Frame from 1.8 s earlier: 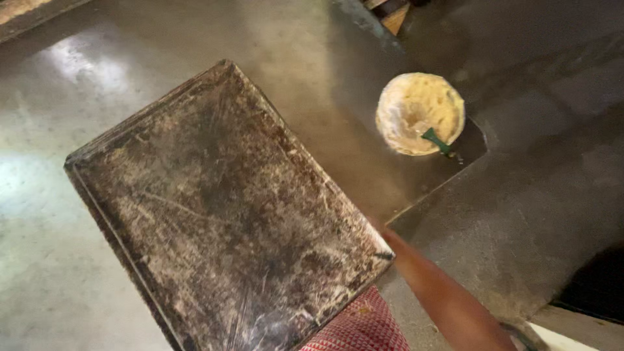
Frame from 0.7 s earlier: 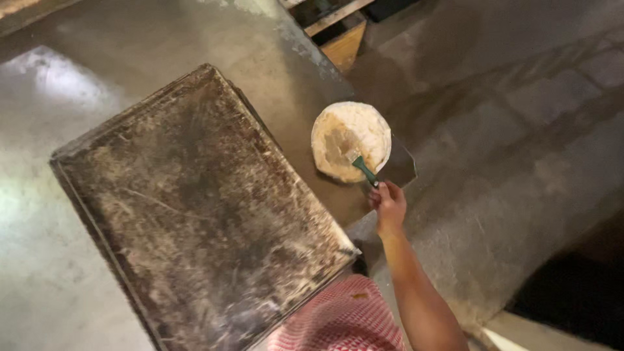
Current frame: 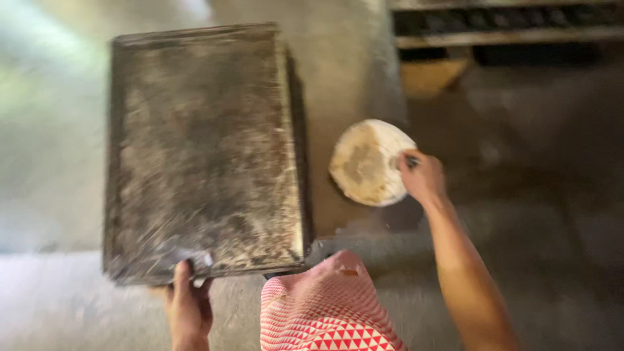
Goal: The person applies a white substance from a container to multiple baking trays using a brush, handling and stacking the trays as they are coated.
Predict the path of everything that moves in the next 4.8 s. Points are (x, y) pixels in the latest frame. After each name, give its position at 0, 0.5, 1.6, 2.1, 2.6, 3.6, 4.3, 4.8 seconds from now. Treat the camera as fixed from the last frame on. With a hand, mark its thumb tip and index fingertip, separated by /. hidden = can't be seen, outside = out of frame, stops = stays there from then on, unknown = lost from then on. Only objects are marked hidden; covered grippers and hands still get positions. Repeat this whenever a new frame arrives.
green-handled pastry brush: (406, 161) (194, 129) outside outside (19, 86) hidden (176, 289) (108, 323)
dark worn baking tray: (203, 154) (219, 157) (208, 155) (215, 156) (226, 166) (225, 176) (42, 211) (95, 180)
left hand: (183, 264)/(178, 256) (197, 258)/(165, 255) (184, 263)/(165, 260) (194, 264)/(175, 259) (202, 264)/(180, 260) (191, 274)/(197, 277) (19, 300)/(16, 301) (56, 264)/(52, 268)
right hand: (399, 153)/(403, 153) (270, 126)/(277, 124) (199, 125)/(197, 121) (163, 127)/(163, 126) (134, 86)/(126, 81) (392, 204)/(372, 196) (395, 248)/(390, 246) (369, 267)/(363, 262)

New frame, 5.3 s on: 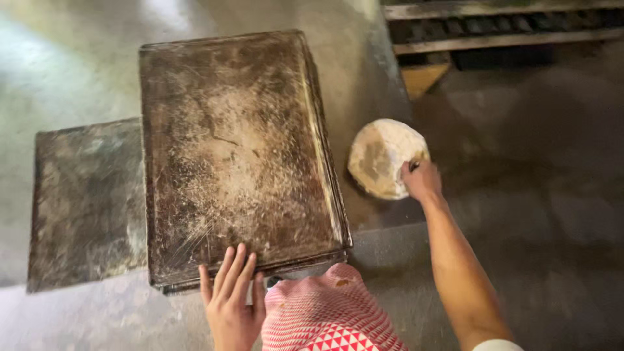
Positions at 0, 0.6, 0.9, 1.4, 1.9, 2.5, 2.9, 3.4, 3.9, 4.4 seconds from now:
green-handled pastry brush: (414, 165) (345, 107) (338, 252) (287, 264) (222, 250) (179, 290) (273, 142) (400, 178) (406, 190) (409, 210)
brown baking tray with pale center: (237, 156) (241, 160) (242, 157) (230, 153) (223, 160) (224, 157) (223, 161) (241, 162) (61, 255) (72, 230)
left hand: (260, 271)/(254, 250) (245, 270)/(191, 274) (246, 268)/(190, 275) (242, 269)/(185, 277) (248, 275)/(193, 283) (254, 276)/(204, 283) (244, 268)/(188, 281) (134, 256)/(141, 250) outside (82, 292)/(68, 295)
right hand: (408, 154)/(413, 158) (359, 109)/(351, 102) (359, 258)/(354, 252) (302, 263)/(301, 257) (232, 233)/(234, 228) (201, 302)/(181, 301) (281, 164)/(289, 156) (425, 174)/(411, 175) (442, 193)/(423, 191) (434, 226)/(420, 211)

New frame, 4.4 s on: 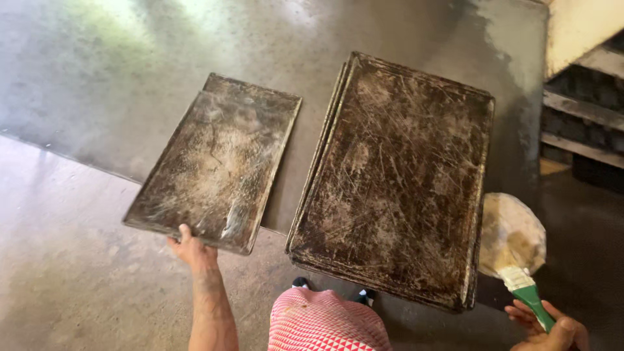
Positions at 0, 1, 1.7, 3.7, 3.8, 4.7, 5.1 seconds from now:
green-handled pastry brush: (528, 295) (533, 254) (532, 201) (375, 123) (348, 214) (536, 254) (559, 269)
brown baking tray with pale center: (213, 171) (236, 165) stops
dark heavily scratched baking tray: (395, 177) (395, 177) (420, 189) (408, 194) (411, 189) (408, 214) (361, 209)
left hand: (181, 223)/(166, 220) (200, 241)/(196, 240) (382, 287)/(321, 267) (373, 295)/(316, 273) (367, 296)/(317, 274) (356, 301)/(354, 295) (301, 288)/(275, 272)
right hand: (559, 325)/(539, 302) (540, 251)/(537, 254) (533, 221)/(529, 217) (374, 147)/(381, 150) (358, 232)/(363, 228) (565, 266)/(547, 259) (597, 284)/(567, 272)

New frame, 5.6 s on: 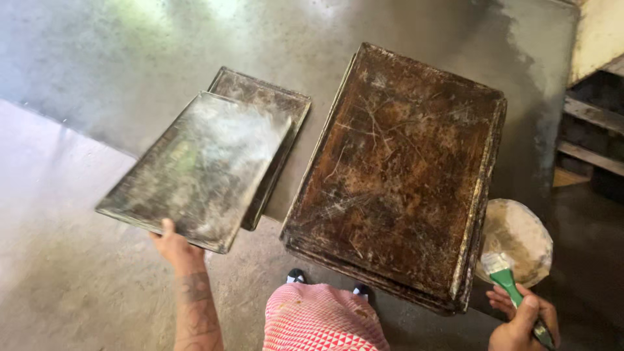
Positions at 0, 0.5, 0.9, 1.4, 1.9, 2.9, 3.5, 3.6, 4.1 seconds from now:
green-handled pastry brush: (508, 285) (509, 317) (540, 293) (539, 274) (529, 189) (438, 122) (329, 206) (337, 286) (413, 263)
dark heavily scratched baking tray: (200, 171) (221, 137) (231, 143) stops
rusty reddish-brown baking tray: (398, 175) (398, 175) (398, 175) (439, 184) (447, 186) (401, 182) (404, 181) (398, 175) (411, 183)
left hand: (167, 222)/(151, 216) (196, 197)/(172, 204) (225, 244)/(219, 241) (363, 280)/(310, 256) (380, 275)/(311, 267) (365, 276)/(300, 262) (370, 282)/(307, 264) (368, 281)/(306, 264) (373, 280)/(307, 262)
right hand: (535, 293)/(522, 289) (534, 336)/(520, 328) (555, 298)/(542, 295) (542, 263)/(539, 263) (523, 210)/(521, 210) (439, 139)/(438, 138) (339, 237)/(345, 234) (357, 284)/(357, 276) (424, 273)/(423, 266)

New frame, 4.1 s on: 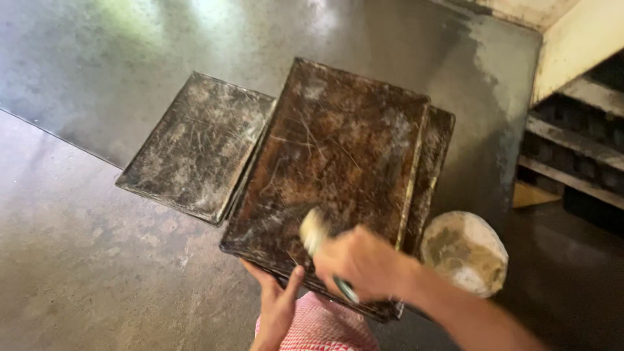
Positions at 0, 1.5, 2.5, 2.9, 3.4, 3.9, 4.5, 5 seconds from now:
green-handled pastry brush: (327, 253) (455, 318) (460, 273) (484, 278) (406, 302) (372, 241) (287, 287) (261, 201)
rusty reddish-brown baking tray: (331, 180) (179, 154) (196, 146) stops
dark baking tray with pale patches: hidden (337, 183) (337, 183) (350, 198) (353, 192) (345, 192) (333, 190) (330, 196)
left hand: (298, 270)/(242, 251) (148, 208)/(133, 199) (229, 269)/(224, 254) (287, 281)/(258, 255) (301, 289)/(265, 263) (298, 285)/(263, 261) (296, 289)/(254, 261) (298, 289)/(259, 268)
right hand: (335, 263)/(335, 256) outside/(469, 335) (464, 267)/(465, 268) (486, 269)/(485, 268) (412, 275)/(413, 273) (381, 267)/(379, 263) (301, 285)/(303, 278) (267, 218)/(271, 211)

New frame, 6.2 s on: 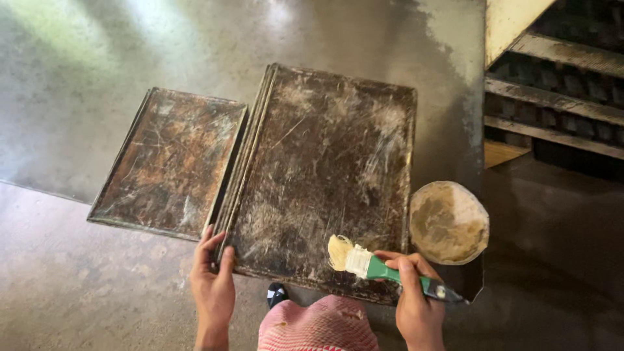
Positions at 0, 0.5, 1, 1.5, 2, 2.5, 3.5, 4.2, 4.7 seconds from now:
green-handled pastry brush: (382, 269) (337, 272) (452, 316) (459, 307) (454, 229) (451, 159) (366, 149) (287, 102) (314, 85)
dark baking tray with pale patches: (322, 180) (187, 168) (153, 166) (159, 147) (167, 155) stops
brown speckled baking tray: hidden (317, 168) (317, 168) (317, 168) (317, 168) (341, 172) (327, 184) (328, 188) (320, 188)
left hand: (226, 249)/(218, 234) (120, 238)/(104, 231) (105, 220)/(90, 219) (116, 219)/(114, 214) (231, 276)/(211, 266) (292, 275)/(238, 255) (286, 276)/(258, 256) (294, 282)/(276, 260) (290, 277)/(286, 261)
right hand: (403, 261)/(386, 271) (367, 279)/(348, 279) (484, 314)/(469, 326) (482, 303)/(470, 308) (454, 223)/(453, 226) (460, 170)/(457, 165) (367, 152)/(369, 159) (279, 113)/(293, 116) (307, 107)/(302, 107)

